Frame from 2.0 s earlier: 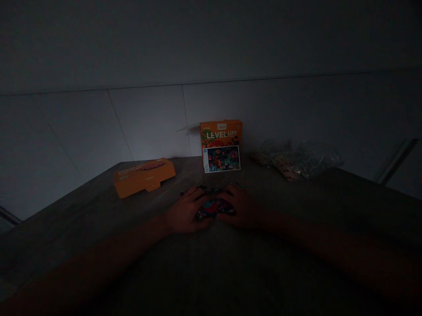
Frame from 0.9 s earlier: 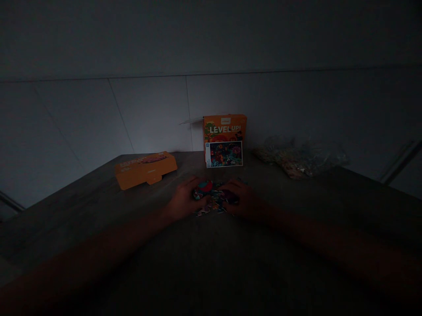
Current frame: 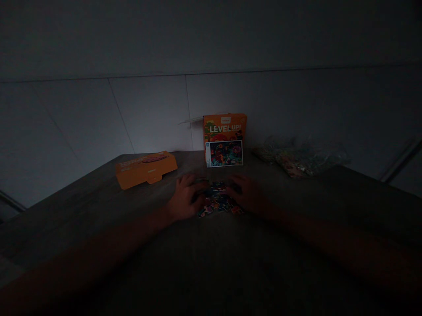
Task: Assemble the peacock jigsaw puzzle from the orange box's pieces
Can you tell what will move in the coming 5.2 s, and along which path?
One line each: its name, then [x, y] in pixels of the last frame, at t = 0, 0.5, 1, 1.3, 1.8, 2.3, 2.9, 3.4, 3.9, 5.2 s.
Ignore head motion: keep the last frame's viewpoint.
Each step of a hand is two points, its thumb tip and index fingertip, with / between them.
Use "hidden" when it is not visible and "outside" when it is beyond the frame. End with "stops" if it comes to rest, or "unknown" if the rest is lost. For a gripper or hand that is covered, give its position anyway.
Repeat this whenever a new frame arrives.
purple puzzle piece with pink markings: hidden hidden [205, 210] [204, 211] [206, 211] [209, 215] [211, 220] [213, 240] [225, 248] [224, 254]
left hand: [204, 196]/[210, 189] [208, 195]/[209, 196] [204, 183]/[207, 192] [193, 173]/[196, 188] [206, 190]/[207, 192] [210, 200]/[212, 202] [206, 209]/[214, 213] [202, 207]/[215, 209] [209, 299]/[227, 298] [214, 269]/[218, 263]
right hand: [226, 188]/[225, 179] [223, 195]/[221, 190] [217, 220]/[212, 215] [218, 220]/[213, 216] [217, 221]/[212, 214] [217, 220]/[216, 212] [220, 217]/[218, 218] [228, 254]/[224, 257] [237, 254]/[229, 248] [238, 255]/[236, 257]

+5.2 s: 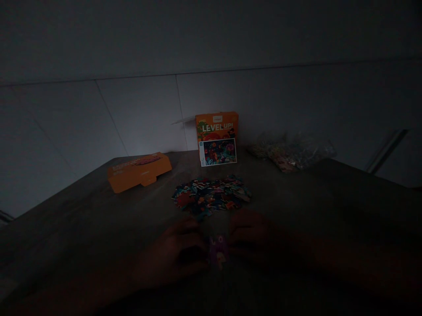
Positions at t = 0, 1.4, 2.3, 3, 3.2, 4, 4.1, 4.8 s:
left hand: [208, 266]/[212, 260] [195, 242]/[210, 217] [194, 237]/[205, 218] [193, 235]/[203, 217] [192, 231]/[198, 215] [190, 230]/[199, 215] stops
right hand: [231, 251]/[229, 253] [234, 226]/[215, 214] [232, 230]/[215, 219] [232, 232]/[215, 220] [232, 231]/[217, 218] [230, 232]/[216, 216] [230, 230]/[217, 216] [230, 230]/[220, 219]

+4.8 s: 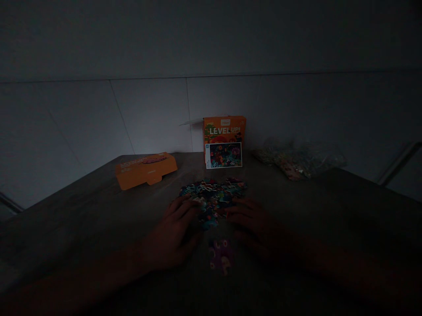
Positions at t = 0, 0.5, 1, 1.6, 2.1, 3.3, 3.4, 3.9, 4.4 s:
dark purple puzzle piece: hidden hidden hidden hidden hidden [236, 185] [235, 186] [233, 184] [231, 238]
left hand: [198, 232]/[205, 214] [197, 233]/[205, 208] [195, 229]/[206, 211] [198, 233]/[210, 223] [198, 239]/[215, 226] [196, 233]/[211, 216] [197, 233]/[211, 216] [196, 232]/[209, 216] [204, 262]/[216, 263]
right hand: [236, 235]/[225, 223] [238, 225]/[229, 215] [238, 232]/[225, 218] [238, 229]/[225, 219] [239, 234]/[220, 229] [237, 193]/[231, 178] [237, 195]/[230, 178] [236, 195]/[229, 176] [244, 255]/[226, 231]

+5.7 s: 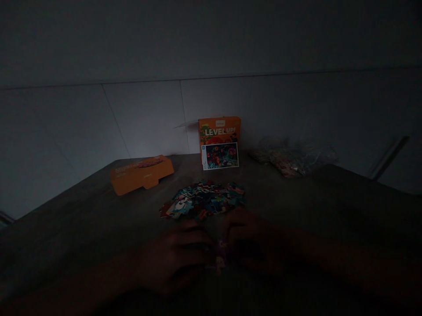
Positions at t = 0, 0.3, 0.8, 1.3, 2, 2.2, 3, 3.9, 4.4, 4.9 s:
dark purple puzzle piece: [229, 249] [229, 251] [228, 250] [227, 249] [227, 250] [227, 249] [233, 243] [229, 261] [223, 271] [224, 264]
left hand: [201, 267]/[225, 265] [200, 268]/[221, 266] [201, 267]/[216, 264] [202, 267]/[218, 263] [201, 268]/[218, 264] [201, 268]/[218, 264] [199, 268]/[219, 266] [203, 267]/[222, 263] [202, 267]/[217, 263] [203, 263]/[212, 260]
right hand: [243, 263]/[236, 256] [245, 264]/[236, 259] [246, 264]/[238, 260] [244, 262]/[232, 259] [242, 264]/[232, 261] [239, 269]/[227, 252] [238, 261]/[227, 238] [232, 250]/[222, 248] [231, 263]/[221, 253] [239, 278]/[231, 284]

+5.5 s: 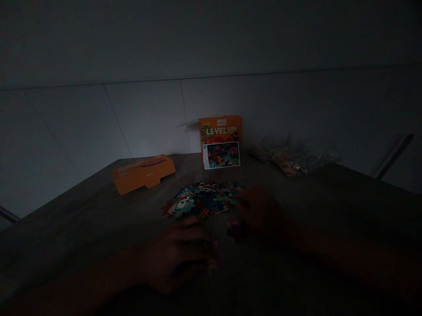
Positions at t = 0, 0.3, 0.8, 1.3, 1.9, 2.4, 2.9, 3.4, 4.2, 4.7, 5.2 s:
teal and pink puzzle piece: hidden [242, 194] [244, 191] [221, 245] [224, 245] [224, 249] [227, 249] [227, 251] [225, 271] [226, 280] [225, 285]
left hand: [201, 266]/[219, 265] [203, 266]/[219, 264] [202, 266]/[218, 263] [203, 265]/[218, 263] [204, 265]/[220, 264] [200, 262]/[215, 259] [198, 260]/[215, 255] [199, 259]/[215, 253] [201, 257]/[217, 251] [200, 254]/[215, 253] [194, 271]/[211, 268]
right hand: [238, 205]/[234, 200] [242, 199]/[236, 190] [240, 198]/[240, 184] [235, 231]/[232, 232] [232, 231]/[223, 219] [239, 259]/[224, 250] [237, 272]/[225, 242] [234, 280]/[224, 243] [240, 303]/[234, 267] [241, 309]/[238, 279] [241, 304]/[240, 284]

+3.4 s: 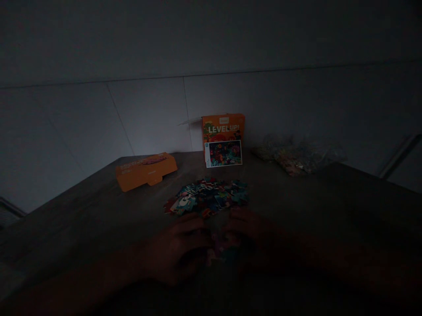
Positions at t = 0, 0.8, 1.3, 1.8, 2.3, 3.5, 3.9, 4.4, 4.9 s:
purple puzzle piece with pink markings: [214, 249] [213, 247] [215, 248] [217, 250] [218, 250] [221, 234] stops
teal and pink puzzle piece: [229, 249] [227, 268] [228, 277] [227, 282] [228, 282] [225, 260] stops
left hand: [201, 256]/[217, 251] [203, 254]/[219, 249] [202, 252]/[217, 250] [196, 267]/[214, 266] [204, 270]/[214, 260] [201, 259]/[226, 249] [200, 263]/[225, 252] [201, 263]/[227, 255] [200, 263]/[224, 256]
right hand: [236, 277]/[226, 241] [242, 300]/[236, 265] [243, 306]/[240, 277] [243, 301]/[242, 282] [241, 302]/[230, 263] [241, 285]/[235, 247] [241, 282]/[237, 251] [239, 284]/[234, 251] [237, 282]/[232, 253]

